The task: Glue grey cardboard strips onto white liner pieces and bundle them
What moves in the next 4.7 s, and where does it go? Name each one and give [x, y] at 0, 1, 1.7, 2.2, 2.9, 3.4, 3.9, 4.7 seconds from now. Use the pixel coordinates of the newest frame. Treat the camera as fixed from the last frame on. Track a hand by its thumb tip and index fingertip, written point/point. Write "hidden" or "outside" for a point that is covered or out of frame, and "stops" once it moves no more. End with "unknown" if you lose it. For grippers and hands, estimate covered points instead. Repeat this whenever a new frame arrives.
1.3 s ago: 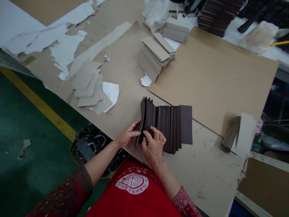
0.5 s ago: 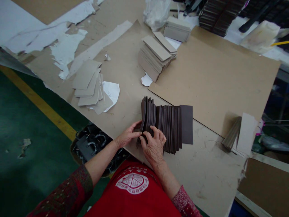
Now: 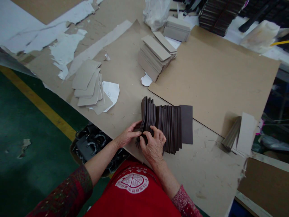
stack of dark brown pieces: [164, 125] [164, 125] [164, 125] [164, 125] [163, 127] [166, 122] [167, 129] [159, 129]
right hand: [143, 137]/[144, 133] [145, 137]/[143, 132] [141, 136]/[143, 132] [143, 137]/[143, 132] [145, 138]/[145, 132] [181, 132]/[184, 126] [194, 133]/[194, 129] [179, 124]/[172, 125]

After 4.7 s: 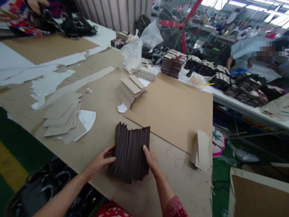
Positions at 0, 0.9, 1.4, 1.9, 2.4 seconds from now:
stack of dark brown pieces: [130, 152] [149, 147] [146, 140] [144, 132] [144, 132]
left hand: [115, 156]/[116, 146] [149, 159]/[142, 153] unknown
right hand: [146, 145]/[142, 146] [161, 139]/[159, 136] [167, 131]/[170, 127] [195, 211]/[193, 202] outside

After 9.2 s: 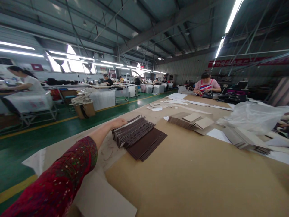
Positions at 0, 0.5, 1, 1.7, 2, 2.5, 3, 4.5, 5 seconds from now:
bunch of white liner pieces: [128, 122] [125, 120] [166, 190] outside outside outside outside hidden outside
left hand: [129, 124]/[126, 125] [127, 122]/[125, 120] [170, 209]/[162, 173] outside outside outside outside outside outside

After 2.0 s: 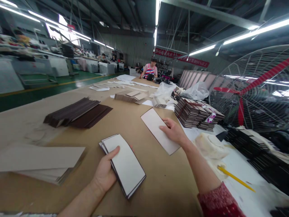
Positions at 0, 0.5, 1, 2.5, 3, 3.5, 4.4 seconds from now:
bunch of white liner pieces: [123, 165] [127, 163] [127, 157] [126, 164] [121, 162] [125, 173] [125, 163]
white liner piece with dark edge: [160, 131] [162, 132] [163, 127] [168, 132] stops
white liner piece with dark edge: hidden hidden hidden [134, 155] [130, 159] [144, 152] [167, 151]
left hand: [123, 147]/[129, 146] [125, 156]/[130, 148] [129, 155]/[128, 151] [131, 152]/[133, 148] [128, 150]/[128, 147] [127, 159]/[131, 151] [130, 160]/[129, 147]
right hand: [159, 127]/[157, 121] [154, 132]/[153, 128] [156, 127]/[154, 124] [137, 147]/[141, 148] [136, 151]/[140, 154] [148, 146]/[150, 148] [159, 138]/[163, 133]

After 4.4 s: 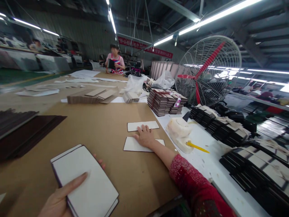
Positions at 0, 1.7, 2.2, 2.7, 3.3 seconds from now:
bunch of white liner pieces: [87, 183] [83, 197] [79, 192] [78, 193] [87, 193]
white liner piece with dark edge: [144, 145] [148, 139] stops
white liner piece with dark edge: hidden [93, 164] [141, 174] [148, 161] [150, 158]
left hand: [94, 176]/[93, 159] [89, 171]/[93, 164] [82, 173]/[87, 162] [83, 176]/[87, 161] [88, 175]/[96, 164]
right hand: [134, 134]/[138, 127] [102, 155]/[107, 157] [149, 163]/[145, 157] [150, 168]/[147, 153] [149, 166]/[147, 155]

